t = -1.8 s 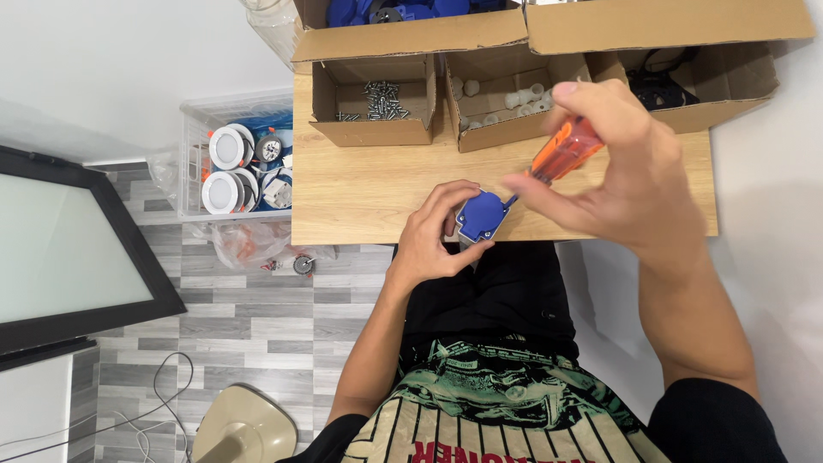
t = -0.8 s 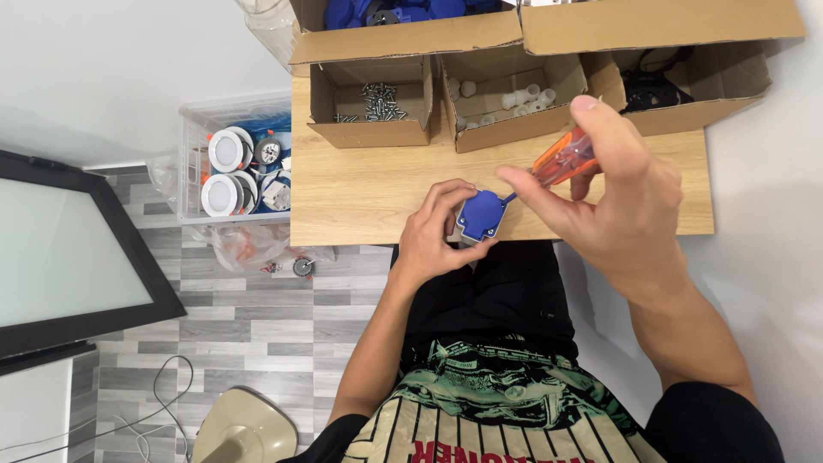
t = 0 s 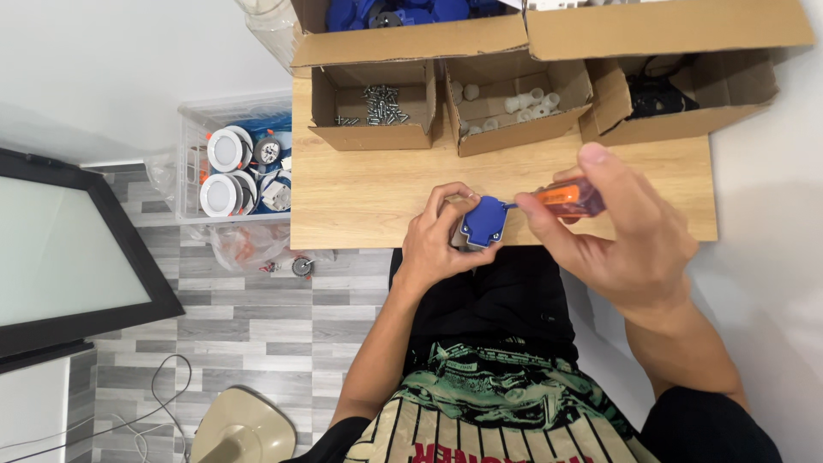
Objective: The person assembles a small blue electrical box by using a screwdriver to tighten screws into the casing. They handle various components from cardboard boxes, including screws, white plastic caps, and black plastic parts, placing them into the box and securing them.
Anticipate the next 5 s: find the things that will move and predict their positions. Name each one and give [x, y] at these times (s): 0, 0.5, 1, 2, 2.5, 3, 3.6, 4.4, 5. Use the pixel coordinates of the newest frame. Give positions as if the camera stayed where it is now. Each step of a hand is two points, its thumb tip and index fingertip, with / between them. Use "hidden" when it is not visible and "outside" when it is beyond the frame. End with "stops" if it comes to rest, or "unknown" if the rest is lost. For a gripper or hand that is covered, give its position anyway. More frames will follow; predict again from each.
orange-handled screwdriver: [543, 201] [565, 168] [572, 154] [591, 163] [543, 178] [539, 179] [561, 187] stops
assembled blue and white electrical box: [482, 223] [485, 223] [491, 221] [485, 213] [485, 210] [488, 208] [500, 192] stops
left hand: [499, 245]/[475, 201] [502, 243]/[478, 202] [504, 240]/[491, 196] [490, 238]/[487, 185] [504, 232]/[484, 184] [493, 234]/[483, 186] [499, 209]/[502, 195] [490, 209]/[486, 170] [498, 217]/[479, 154]
right hand: [524, 199]/[589, 158] [533, 161]/[606, 104] [558, 137]/[629, 80] [634, 155]/[681, 152] [566, 196]/[583, 178] [568, 194]/[582, 179] [511, 219]/[515, 150] [522, 208]/[516, 145] [498, 228]/[518, 152]

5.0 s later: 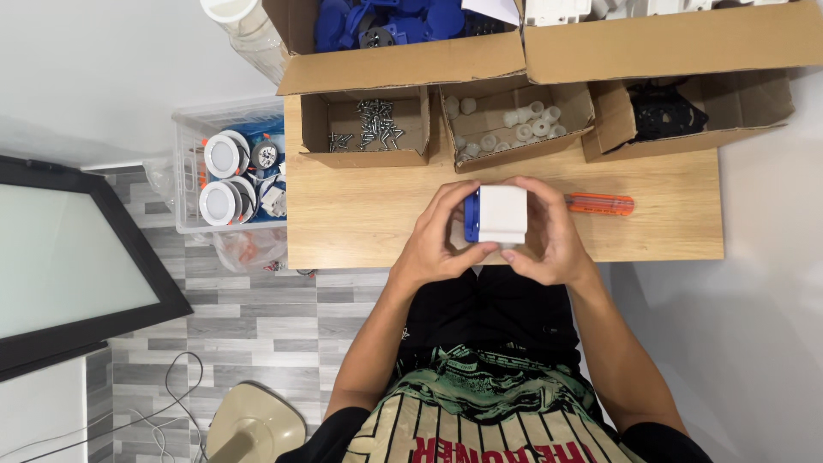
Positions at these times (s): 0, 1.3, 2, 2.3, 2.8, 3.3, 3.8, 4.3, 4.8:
assembled blue and white electrical box: [495, 213] [497, 217] [491, 223] [489, 215] [468, 234] [232, 218] [265, 198] hidden hidden
left hand: [496, 247]/[476, 182] [495, 261]/[475, 185] [497, 257]/[472, 177] [491, 248]/[483, 208] [483, 271]/[458, 205] [234, 234]/[231, 203] [253, 191]/[251, 193] [176, 125]/[175, 119] [390, 10]/outside
right hand: [497, 254]/[518, 176] [506, 239]/[514, 188] [502, 251]/[512, 186] [497, 255]/[514, 180] [482, 255]/[486, 211] [476, 254]/[472, 219] [467, 249]/[460, 228] [469, 252]/[462, 233] [477, 250]/[473, 231]

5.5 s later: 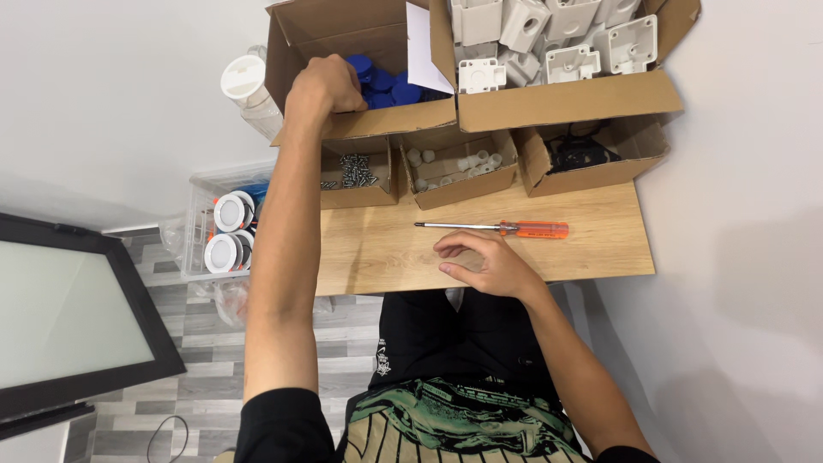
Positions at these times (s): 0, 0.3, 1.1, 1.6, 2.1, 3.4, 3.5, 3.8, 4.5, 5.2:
blue socket cover with black insert: hidden [347, 64] [436, 256] [440, 260] [433, 266] [442, 265] [440, 266] [435, 257] stops
black gasket: hidden hidden hidden hidden hidden hidden [568, 142] [488, 251] [441, 277] [443, 258]
left hand: [365, 109]/[360, 99] [353, 64]/[348, 55] [444, 265]/[446, 235] [462, 261]/[441, 245] [457, 290]/[434, 241] [451, 286]/[437, 248] [450, 288]/[436, 248] [418, 281]/[404, 248] [423, 275]/[429, 276] [431, 267]/[433, 262]
right hand: [441, 268]/[437, 252] [443, 267]/[437, 250] [562, 177]/[561, 162] [558, 145]/[553, 137] [554, 145]/[558, 128] [573, 153]/[575, 152] [584, 157]/[583, 155] [509, 248]/[520, 233] [459, 280]/[457, 276] [460, 263]/[454, 260]

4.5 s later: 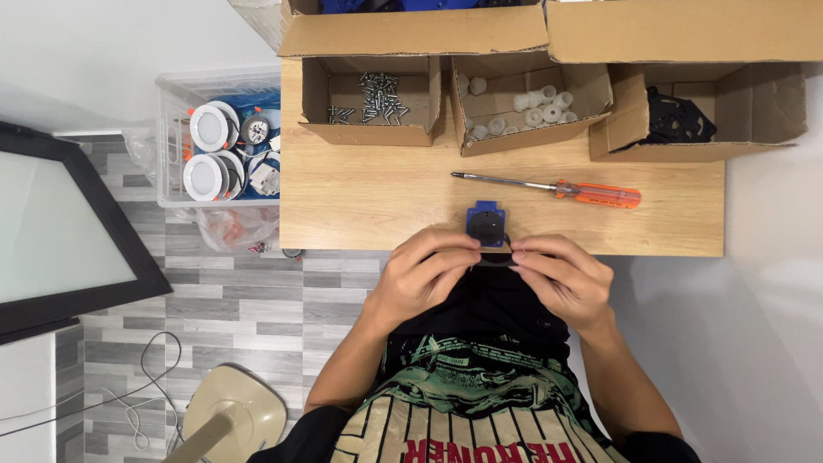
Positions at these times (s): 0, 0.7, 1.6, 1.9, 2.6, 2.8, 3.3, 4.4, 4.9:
blue socket cover with black insert: [486, 224] [489, 226] [489, 228] [489, 229] [486, 231] [487, 231] [486, 230] [475, 213] [469, 210]
black gasket: [495, 256] [491, 226] [490, 224] [490, 225] [486, 227] [487, 230] [485, 230] [475, 215] [469, 213]
left hand: [474, 252]/[484, 256] [475, 237]/[480, 231] [477, 241]/[479, 235] [476, 244]/[479, 240] [474, 248]/[475, 248] [475, 251]/[474, 252] [490, 261]/[477, 234] [485, 233]/[475, 197] [482, 234]/[456, 180]
right hand: [512, 258]/[513, 254] [509, 233]/[504, 230] [503, 233]/[502, 229] [502, 239]/[497, 236] [505, 243]/[497, 246] [508, 242]/[495, 246] [507, 246]/[502, 238] [600, 135]/[607, 112] outside

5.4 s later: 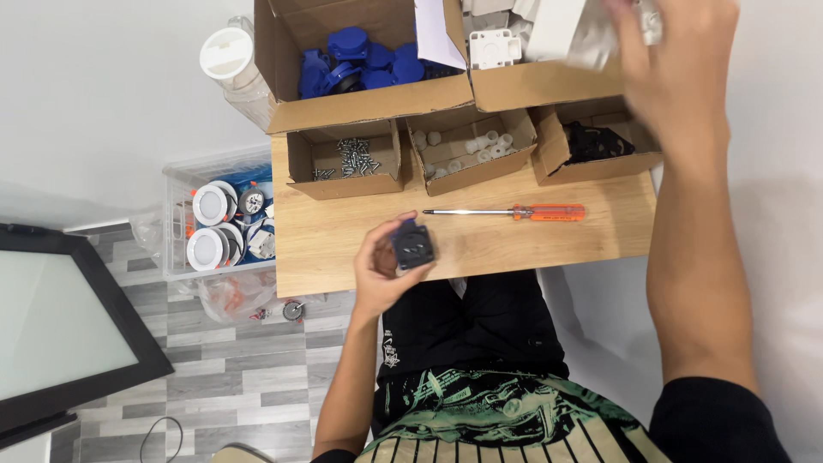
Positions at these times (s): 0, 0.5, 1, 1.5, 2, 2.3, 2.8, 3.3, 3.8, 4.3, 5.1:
blue socket cover with black insert: [411, 246] [377, 242] [415, 250] [469, 234] [472, 232] [469, 230] [460, 207] [466, 220] [468, 239] stops
black gasket: [413, 248] [380, 247] [424, 255] hidden hidden hidden hidden hidden hidden hidden hidden
white plastic box housing: [570, 31] [465, 250] [461, 248] [477, 247] [479, 246] [475, 245] [467, 229] [468, 239] [470, 246] stops
left hand: [429, 267]/[399, 220] [357, 257]/[357, 218] [420, 277]/[405, 237] [472, 270]/[471, 239] [476, 269]/[473, 242] [478, 268]/[475, 240] [475, 258]/[472, 239] [483, 269]/[479, 232] [541, 150]/[509, 146] [546, 146]/[504, 144] [492, 322]/[513, 238]
right hand: [616, 28]/[601, 30] [468, 232]/[466, 235] [470, 230]/[460, 229] [495, 240]/[483, 226] [493, 242]/[482, 229] [483, 243]/[474, 226] [474, 239]/[466, 223] [478, 238]/[468, 223] [484, 241]/[475, 229] [488, 241]/[475, 231] [514, 262]/[529, 235]

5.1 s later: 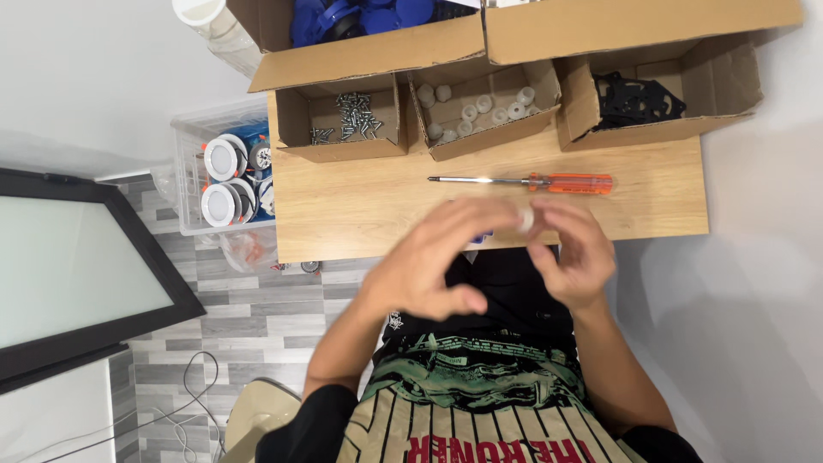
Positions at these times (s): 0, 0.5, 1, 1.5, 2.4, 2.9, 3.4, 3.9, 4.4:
orange-handled screwdriver: [522, 181] [522, 181] [522, 181] [522, 181] [522, 181] [522, 181] [522, 181] [522, 181] [561, 187]
blue socket cover with black insert: [481, 237] [481, 237] [465, 219] [464, 229] [470, 248] [464, 250] [456, 248] [438, 221] [440, 217]
white plastic box housing: [466, 225] [461, 225] [469, 225] [471, 234] [476, 229] [471, 229] [465, 228] [446, 223] [449, 222]
white plastic cap: [525, 220] [532, 270] [522, 237] [505, 239] [507, 244] [502, 241] [497, 244] hidden hidden
left hand: [485, 324]/[521, 222] [497, 320]/[490, 274] [494, 245]/[463, 205] [491, 253]/[460, 216] [498, 265]/[469, 239] [487, 266]/[461, 243] [486, 267]/[454, 237] [468, 245]/[434, 210] [474, 251]/[441, 210]
right hand: [526, 241]/[545, 211] [521, 276]/[535, 267] [516, 243]/[525, 231] [504, 243]/[509, 232] [508, 249]/[510, 236] [510, 262]/[519, 230] [495, 251]/[502, 239] [555, 200]/[576, 177] [605, 195]/[626, 189]

